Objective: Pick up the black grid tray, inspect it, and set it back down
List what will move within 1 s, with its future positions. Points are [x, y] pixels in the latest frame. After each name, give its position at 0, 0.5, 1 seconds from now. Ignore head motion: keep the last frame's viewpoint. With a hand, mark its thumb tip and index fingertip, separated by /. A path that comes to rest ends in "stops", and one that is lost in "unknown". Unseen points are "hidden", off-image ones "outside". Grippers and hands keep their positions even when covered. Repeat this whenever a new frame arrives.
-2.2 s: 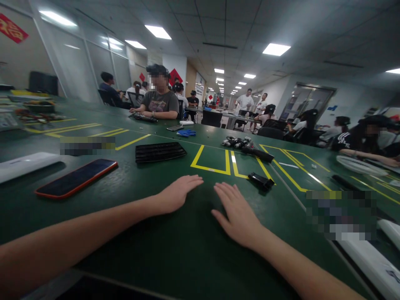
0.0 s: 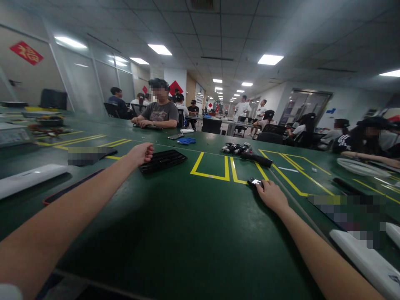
left hand: [153, 144]/[152, 152] [175, 159]/[168, 158] [169, 163]/[164, 160]

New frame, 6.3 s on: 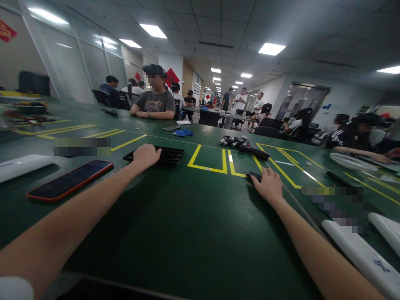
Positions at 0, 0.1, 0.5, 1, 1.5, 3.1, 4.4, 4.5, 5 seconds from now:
black grid tray: [155, 156] [153, 156] [154, 156] [154, 156] [154, 156] [160, 158] [223, 193] stops
left hand: [162, 150]/[155, 153] [165, 153]/[166, 151] [196, 190]/[206, 186] [217, 269]/[237, 243] [205, 198]/[213, 185] [164, 159]/[156, 160] [202, 176]/[201, 174] [195, 176]/[195, 174] [205, 189]/[208, 188]
right hand: [252, 176]/[260, 169] [246, 176]/[253, 166] [203, 222]/[202, 204] [191, 274]/[175, 260] [231, 191]/[223, 183] [251, 182]/[253, 174] unknown

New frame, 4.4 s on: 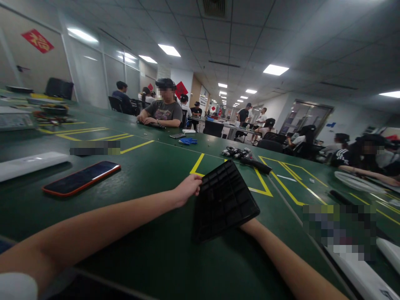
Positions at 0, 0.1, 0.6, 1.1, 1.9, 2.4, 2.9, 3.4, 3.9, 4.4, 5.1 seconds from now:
black grid tray: [224, 201] [225, 201] [225, 200] [225, 200] [224, 199] [220, 186] [173, 164] stops
left hand: [204, 183]/[204, 181] [198, 184]/[198, 181] [207, 197]/[209, 196] [211, 195]/[211, 196] [210, 190]/[207, 188] [207, 188]/[203, 181] [176, 163]/[169, 163] [201, 197]/[212, 192] [214, 223]/[222, 202] outside/[230, 291] [205, 194]/[203, 190]

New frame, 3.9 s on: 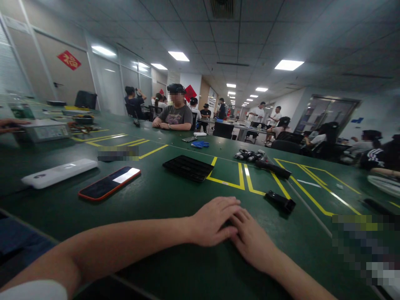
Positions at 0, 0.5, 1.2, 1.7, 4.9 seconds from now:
black grid tray: [188, 167] [188, 167] [188, 167] [188, 167] [248, 204]
left hand: [237, 231]/[244, 209] outside [224, 199]/[221, 194] [199, 164]/[201, 167] [233, 195]/[230, 196]
right hand: [228, 232]/[223, 215] [200, 292]/[190, 257] [275, 193]/[276, 184] [278, 194]/[281, 194] [345, 198]/[340, 202]

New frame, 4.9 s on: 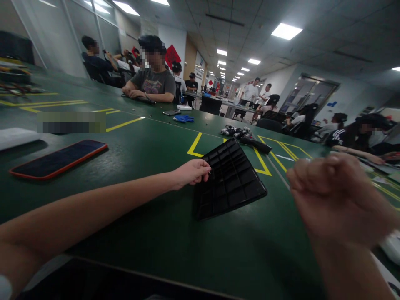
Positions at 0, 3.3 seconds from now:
right hand: [330, 167]/[323, 172] [239, 180]/[234, 169]

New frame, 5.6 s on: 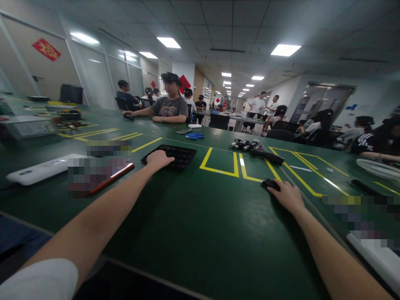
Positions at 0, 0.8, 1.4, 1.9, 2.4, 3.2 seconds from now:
black grid tray: hidden [170, 156] [170, 156] [170, 156] [171, 157] [221, 177]
small black plastic stand: [272, 186] [278, 188] [278, 188] [271, 185] [270, 185] [239, 189]
right hand: [269, 187]/[273, 180] [217, 221]/[213, 201] [223, 217]/[214, 205] [270, 186]/[274, 183] [270, 186]/[274, 183] [231, 192]/[231, 181]

